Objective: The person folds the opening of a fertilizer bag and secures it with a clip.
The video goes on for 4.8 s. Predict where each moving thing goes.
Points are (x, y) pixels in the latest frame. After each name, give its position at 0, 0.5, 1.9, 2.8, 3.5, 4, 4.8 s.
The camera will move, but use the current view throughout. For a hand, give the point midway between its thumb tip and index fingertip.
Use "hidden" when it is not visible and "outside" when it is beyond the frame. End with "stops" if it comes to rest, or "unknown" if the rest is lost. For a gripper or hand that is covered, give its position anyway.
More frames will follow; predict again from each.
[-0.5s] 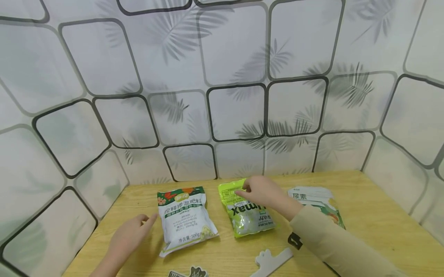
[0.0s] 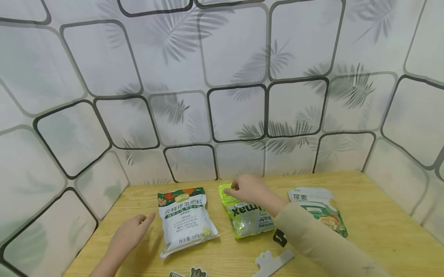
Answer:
left hand: (151, 217) (151, 218) (161, 218) (167, 221) stops
right hand: (228, 194) (222, 196) (209, 207) (205, 210) (210, 210) (207, 212) (204, 208)

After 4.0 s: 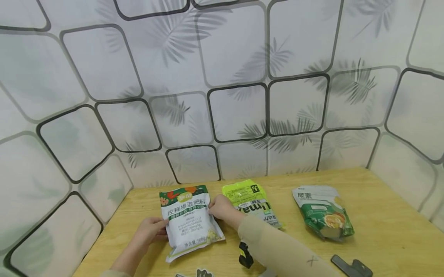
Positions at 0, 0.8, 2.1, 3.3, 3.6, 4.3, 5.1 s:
white fertilizer bag with green floral top: (190, 221) (189, 221) (187, 216) (186, 206) (186, 204) (183, 203) (183, 208)
left hand: (169, 222) (169, 222) (167, 218) (166, 209) (166, 206) (165, 204) (165, 210)
right hand: (210, 213) (208, 209) (208, 205) (210, 201) (210, 200) (210, 204) (210, 208)

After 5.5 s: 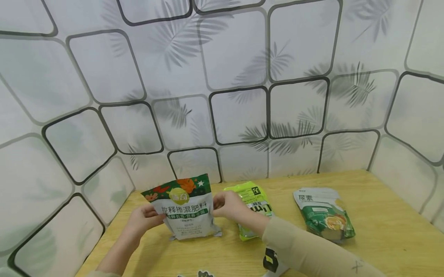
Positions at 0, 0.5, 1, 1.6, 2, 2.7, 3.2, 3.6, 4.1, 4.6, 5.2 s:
left hand: (166, 212) (166, 212) (162, 209) (158, 202) (156, 202) (155, 196) (155, 192) (156, 192) stops
right hand: (211, 212) (208, 211) (206, 206) (202, 199) (201, 193) (204, 189) (204, 188) (205, 188) (207, 181) (204, 177) (202, 185)

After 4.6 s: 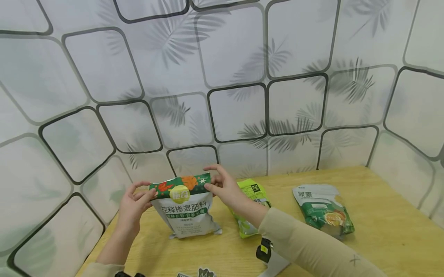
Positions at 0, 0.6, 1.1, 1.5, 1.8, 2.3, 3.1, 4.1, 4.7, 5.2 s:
left hand: (154, 186) (156, 188) (162, 192) (163, 195) (164, 197) stops
right hand: (204, 176) (202, 184) (202, 187) (203, 188) (203, 188) (203, 189) (204, 190) (205, 193) stops

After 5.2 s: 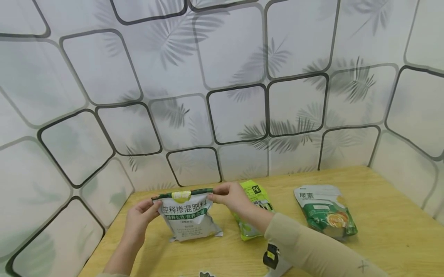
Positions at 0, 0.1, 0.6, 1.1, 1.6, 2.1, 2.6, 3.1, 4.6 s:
right hand: (208, 196) (208, 196) (211, 196) (215, 198) (215, 205) (214, 216) (212, 230) (209, 241) (203, 265)

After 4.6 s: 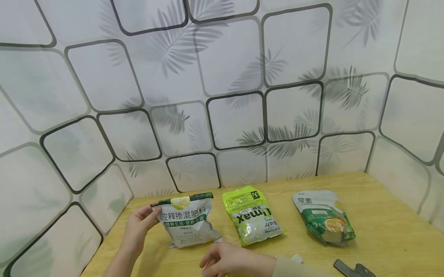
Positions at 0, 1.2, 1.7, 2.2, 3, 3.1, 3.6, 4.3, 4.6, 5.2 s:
piano-key patterned bag clip: hidden hidden hidden hidden (208, 271) (208, 271) (206, 270) (207, 263) (206, 257) (205, 247)

